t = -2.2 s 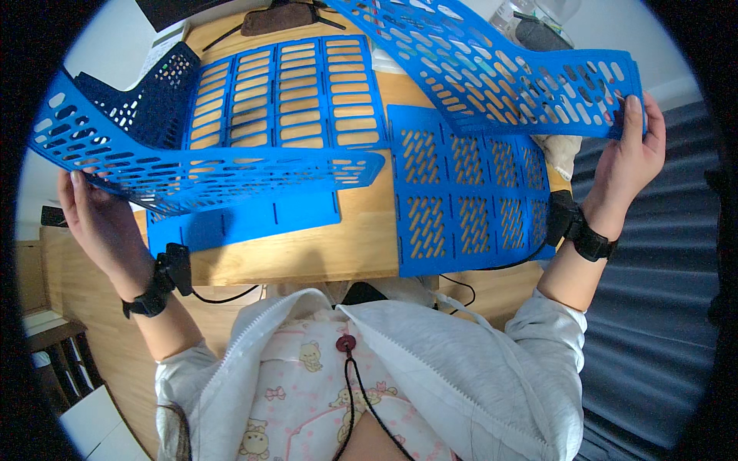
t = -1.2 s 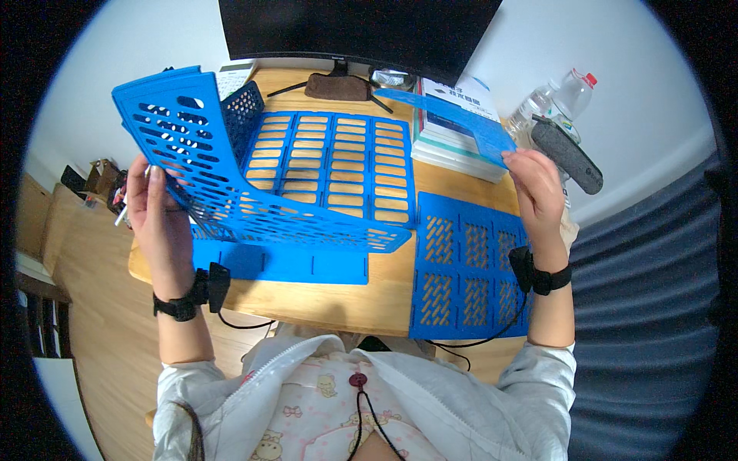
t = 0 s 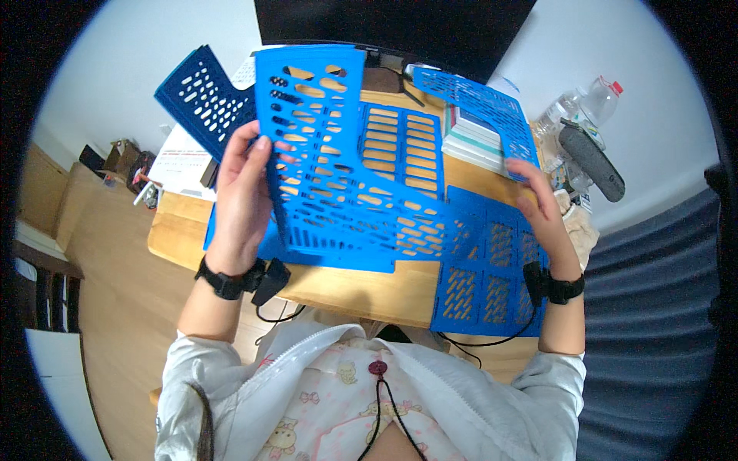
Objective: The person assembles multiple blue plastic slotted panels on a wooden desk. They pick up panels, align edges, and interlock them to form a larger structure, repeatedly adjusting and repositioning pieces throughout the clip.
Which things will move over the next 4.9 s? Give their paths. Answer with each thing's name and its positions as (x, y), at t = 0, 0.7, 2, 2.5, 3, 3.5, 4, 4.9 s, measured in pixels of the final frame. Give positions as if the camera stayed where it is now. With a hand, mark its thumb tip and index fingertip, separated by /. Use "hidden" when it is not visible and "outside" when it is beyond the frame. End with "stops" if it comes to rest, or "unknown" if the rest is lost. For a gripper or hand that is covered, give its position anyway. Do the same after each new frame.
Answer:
blue L-shaped slotted divider panel: (490, 106) (490, 106) (490, 106) (490, 106) (509, 105) (516, 78) (506, 102) (502, 120)
blue L-shaped slotted divider panel: (329, 190) (379, 195) (385, 196) (366, 184) (354, 178) (323, 181) (305, 179) (334, 133)
left hand: (261, 141)/(267, 124) (307, 165)/(311, 134) (328, 192)/(328, 161) (311, 182)/(309, 144) (296, 171)/(302, 145) (269, 144)/(282, 129) (249, 147)/(259, 128) (231, 134)/(238, 114)
right hand: (511, 202)/(509, 171) (492, 219)/(486, 201) (496, 228)/(491, 207) (544, 184)/(530, 196) (553, 176)/(544, 175) (625, 173)/(615, 167) (586, 181)/(579, 183) (551, 187)/(548, 186)

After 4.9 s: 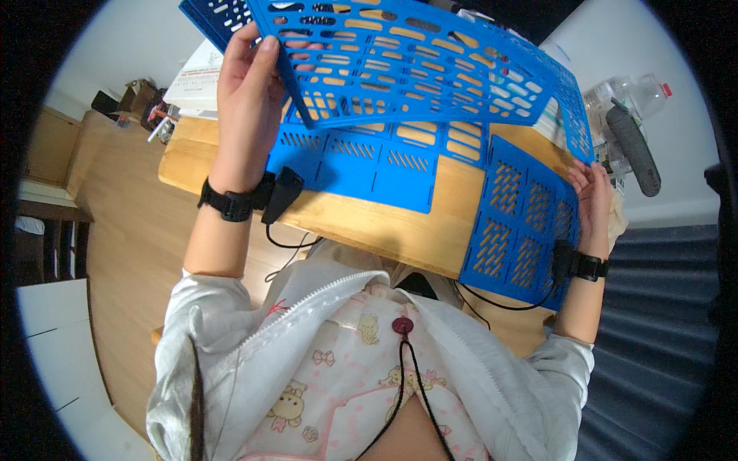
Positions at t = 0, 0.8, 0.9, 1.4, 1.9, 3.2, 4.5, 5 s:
blue L-shaped slotted divider panel: (386, 52) (475, 78) (492, 83) (515, 142) (548, 181) (562, 206) (504, 77) (448, 67)
left hand: (266, 42)/(276, 23) (388, 85)/(391, 56) (400, 121)/(411, 83) (346, 184)/(356, 138) (356, 151)/(365, 119) (416, 174)/(419, 176) (350, 142)/(367, 124) (354, 153)/(369, 133)
right hand: (593, 162)/(588, 160) (551, 151)/(538, 133) (567, 147)/(557, 133) (595, 161)/(586, 146) (622, 180)/(614, 168) (621, 209)/(607, 191) (499, 107)/(495, 102) (472, 98)/(464, 94)

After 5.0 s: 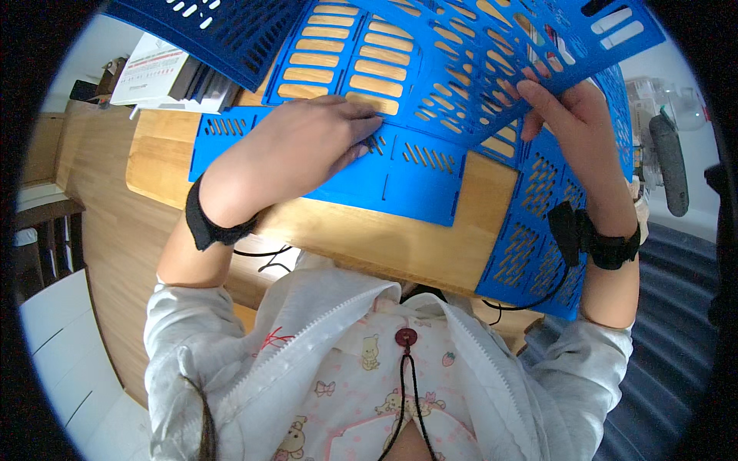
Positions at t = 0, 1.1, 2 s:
blue L-shaped slotted divider panel: (496, 40) (498, 45) (581, 58)
right hand: (526, 90)/(514, 80) (527, 92)/(513, 82) (586, 94)/(584, 75)

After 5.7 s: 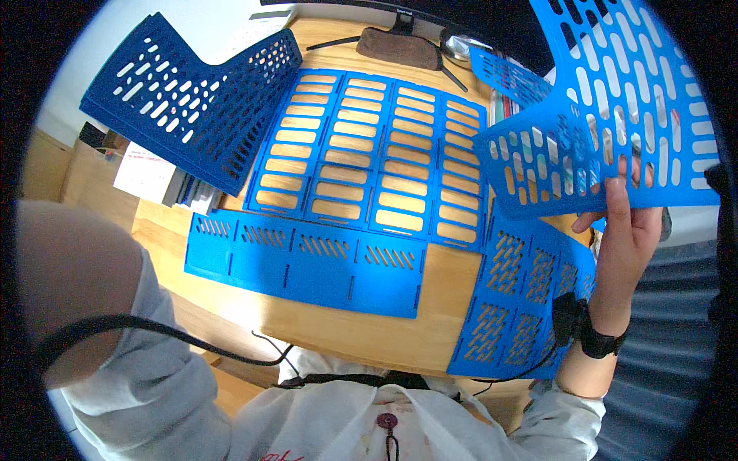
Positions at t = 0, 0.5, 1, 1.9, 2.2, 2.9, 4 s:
blue L-shaped slotted divider panel: (617, 121) (634, 152) (661, 163) (518, 132) (449, 151) (419, 163) (409, 173)
blue L-shaped slotted divider panel: (202, 109) (202, 109) (202, 109) (202, 109) (202, 109) (204, 103) (182, 95)
right hand: (619, 178)/(618, 154) (647, 195)/(653, 167) (660, 211)/(663, 186) (551, 186)/(543, 156) (491, 193)/(477, 179) (461, 204)/(459, 185) (477, 196)/(479, 172)

